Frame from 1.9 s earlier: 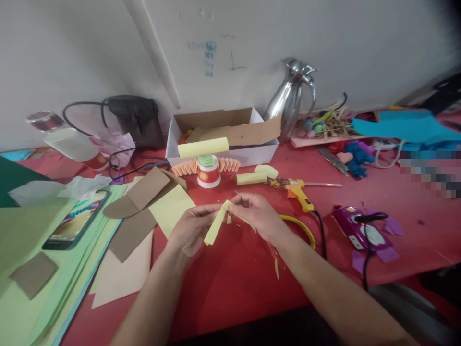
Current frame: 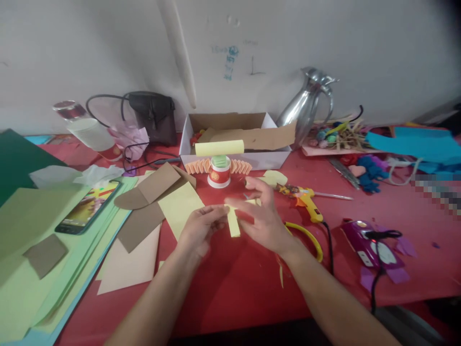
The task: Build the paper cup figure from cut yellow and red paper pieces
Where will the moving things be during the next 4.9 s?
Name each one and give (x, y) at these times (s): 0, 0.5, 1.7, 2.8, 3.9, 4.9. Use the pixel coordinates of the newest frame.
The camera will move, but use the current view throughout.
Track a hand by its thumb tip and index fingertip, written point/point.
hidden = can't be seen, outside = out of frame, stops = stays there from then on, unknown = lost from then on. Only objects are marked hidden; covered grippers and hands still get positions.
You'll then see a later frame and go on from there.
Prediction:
folded yellow paper strips: (232, 217) (235, 203) (237, 202) (230, 208) (235, 203) (232, 210)
left hand: (229, 208)/(226, 212) (233, 210)/(235, 211) (233, 212)/(230, 206) (233, 213)/(229, 210) (234, 209)/(231, 208) (233, 216)/(235, 216)
right hand: (238, 215)/(229, 197) (236, 207)/(240, 209) (234, 209)/(238, 216) (234, 213)/(235, 211) stops

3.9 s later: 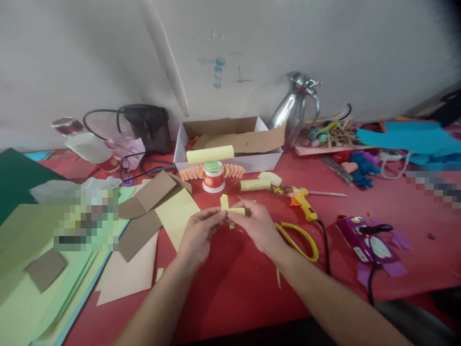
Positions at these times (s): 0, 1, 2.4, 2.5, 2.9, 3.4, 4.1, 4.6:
right hand: (225, 213)/(230, 213) (227, 218)/(228, 215) (228, 212)/(232, 213) (233, 206)/(233, 206) (232, 216)/(224, 221) (228, 217)/(236, 208) (233, 214)/(227, 211) (227, 217)/(229, 213)

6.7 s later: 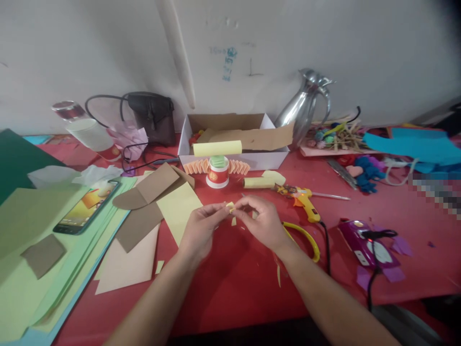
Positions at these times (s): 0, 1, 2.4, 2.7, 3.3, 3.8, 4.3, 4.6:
yellow hot glue gun: (303, 200) (303, 200) (303, 200) (301, 197) (281, 212) (266, 213) (265, 213) (271, 211)
left hand: (231, 208)/(232, 208) (227, 206)/(226, 208) (227, 208)/(221, 204) (227, 207)/(224, 204) (227, 209)/(224, 207) stops
right hand: (234, 209)/(236, 211) (236, 211)/(227, 214) (270, 199)/(267, 197) (304, 207)/(304, 204) (277, 220)/(281, 210) (267, 225)/(269, 210) (267, 224)/(269, 210) (273, 220)/(276, 205)

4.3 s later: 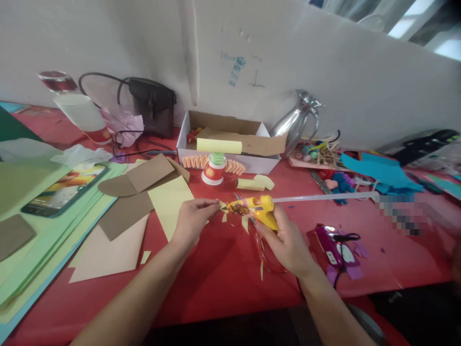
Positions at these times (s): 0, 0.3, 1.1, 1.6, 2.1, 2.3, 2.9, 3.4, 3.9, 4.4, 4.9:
yellow hot glue gun: (259, 209) (264, 207) (280, 196) (263, 209) (256, 211) (258, 210) (281, 198) (286, 203) stops
left hand: (222, 204)/(220, 203) (222, 205)/(220, 204) (221, 203)/(219, 202) (221, 204)/(219, 203) (221, 204)/(220, 203) (221, 205)/(219, 203) (223, 205)/(221, 203) (226, 206)/(224, 204) (229, 207)/(228, 203) (227, 209)/(227, 206) (227, 203)/(229, 196)
right hand: (258, 221)/(260, 209) (263, 218)/(267, 205) (275, 203)/(279, 203) (263, 221)/(265, 212) (256, 223)/(258, 212) (259, 221)/(260, 211) (277, 202)/(279, 206) (232, 214)/(234, 211) (230, 207)/(227, 204) (230, 210)/(227, 212) (238, 209)/(232, 201)

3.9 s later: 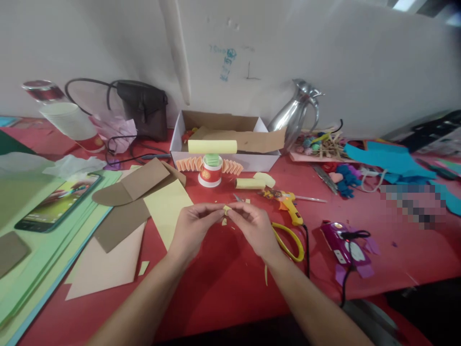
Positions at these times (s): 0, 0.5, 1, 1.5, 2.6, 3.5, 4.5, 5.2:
right hand: (228, 211)/(225, 208) (228, 214)/(225, 216) (236, 213)/(229, 206) (227, 221)/(229, 201) (237, 211)/(231, 203) (237, 210)/(233, 204) (242, 210)/(234, 204) (246, 208)/(237, 205)

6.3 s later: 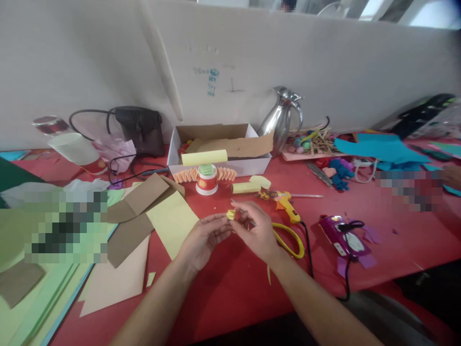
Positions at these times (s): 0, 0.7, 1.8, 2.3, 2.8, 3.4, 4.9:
folded yellow paper strips: (231, 214) (232, 222) (233, 222) (231, 217) (228, 216) (218, 213) (209, 210)
left hand: (227, 218)/(227, 217) (231, 221)/(232, 215) (231, 224)/(230, 215) (229, 222)/(227, 211) (228, 220)/(231, 211) (223, 216)/(219, 210) (211, 212)/(208, 207)
right hand: (234, 219)/(231, 204) (233, 221)/(226, 222) (237, 219)/(229, 222) (234, 223)/(228, 209) (233, 217)/(231, 214) (285, 203)/(289, 199) (285, 205)/(287, 203)

